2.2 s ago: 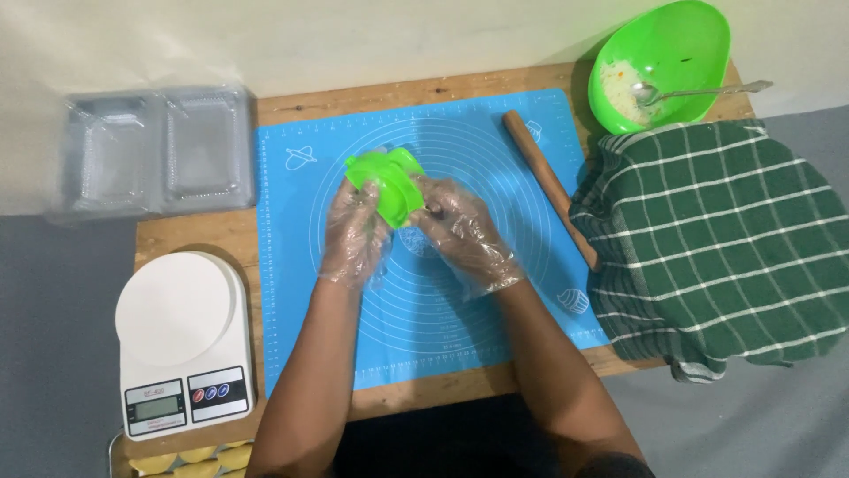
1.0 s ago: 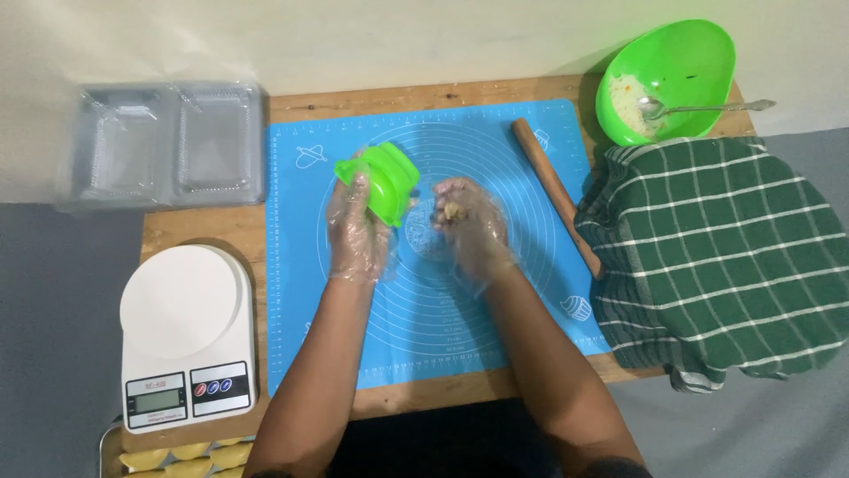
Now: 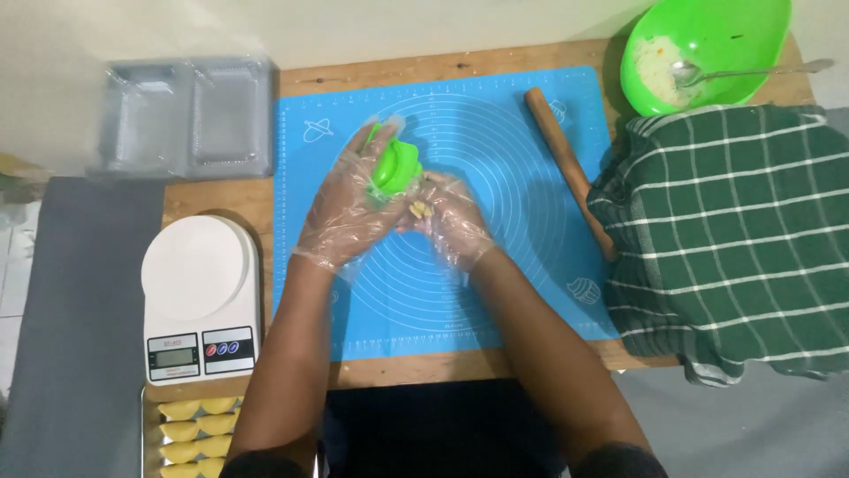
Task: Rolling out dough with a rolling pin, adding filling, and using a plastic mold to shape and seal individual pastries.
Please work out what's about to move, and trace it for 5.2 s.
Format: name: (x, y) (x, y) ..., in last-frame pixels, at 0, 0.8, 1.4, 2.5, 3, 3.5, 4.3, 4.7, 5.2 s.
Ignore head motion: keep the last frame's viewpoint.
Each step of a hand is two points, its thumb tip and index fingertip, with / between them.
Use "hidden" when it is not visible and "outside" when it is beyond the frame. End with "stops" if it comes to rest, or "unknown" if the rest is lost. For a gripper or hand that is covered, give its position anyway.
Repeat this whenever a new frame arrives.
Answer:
green plastic pastry mold: (394, 165) (386, 162) (368, 154) (366, 162) (359, 177) (398, 167) (411, 155) (360, 176) (353, 176)
yellow half-moon pastry: hidden (393, 166) (377, 171) (262, 234) outside outside outside stops
small dough scrap: (419, 210) (418, 209) (427, 191) hidden hidden hidden hidden hidden hidden
left hand: (420, 189)/(388, 115) (363, 148)/(361, 113) (381, 191)/(367, 157) (263, 241)/(264, 196) outside/(113, 475) outside outside outside (282, 476)/(276, 475)
right hand: (409, 182)/(406, 182) (409, 184)/(396, 182) (413, 187)/(408, 185) (402, 183)/(399, 187) (407, 218)/(416, 211) (442, 238)/(454, 196) (461, 226)/(447, 184) (406, 200)/(410, 199) (394, 193)/(398, 196)

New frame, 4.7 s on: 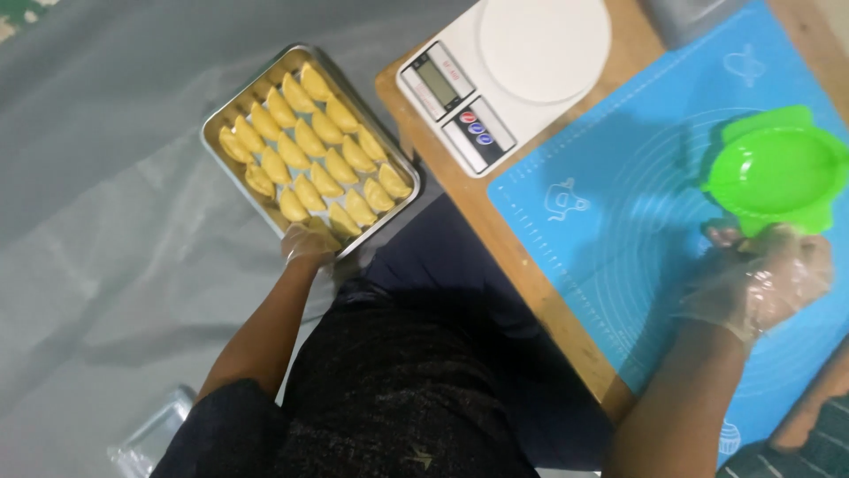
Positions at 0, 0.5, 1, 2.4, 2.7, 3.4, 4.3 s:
green plastic pastry mold: (777, 173) (766, 165) (748, 172) (789, 162) (791, 170) (752, 146) (699, 111)
left hand: (332, 256)/(318, 232) (335, 245)/(324, 236) (333, 202)/(325, 210) (833, 185)/(837, 128) (836, 198)/(846, 138) (796, 159)/(799, 108) outside/(807, 456)
right hand: (769, 237)/(786, 245) (777, 222)/(780, 229) (806, 227)/(795, 237) (808, 236)/(801, 229) (778, 226)/(788, 231) (771, 233)/(778, 228) outside

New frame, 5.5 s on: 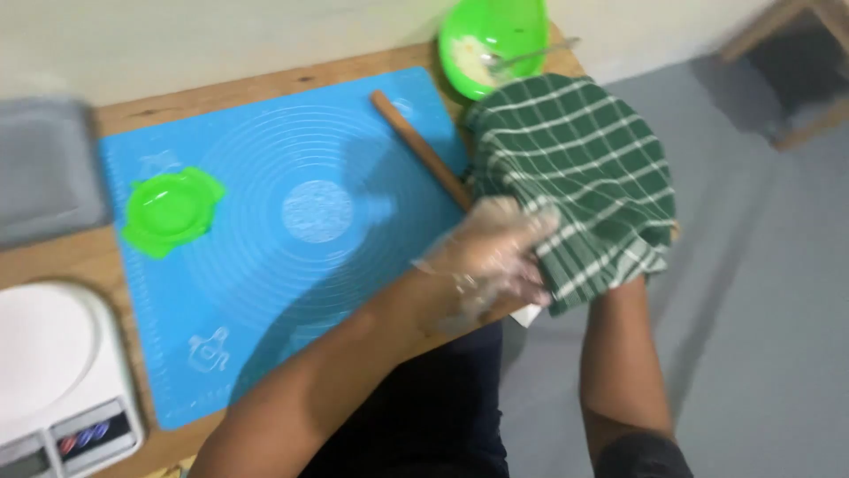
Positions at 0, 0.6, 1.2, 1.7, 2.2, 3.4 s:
green checkered cloth: (573, 183) (514, 235) (390, 298) (390, 298) (390, 298) hidden
clear plastic clamshell container: (33, 173) (33, 173) (33, 173) (33, 173) outside outside
left hand: (562, 212)/(543, 217) (490, 279)/(490, 306) outside outside outside outside

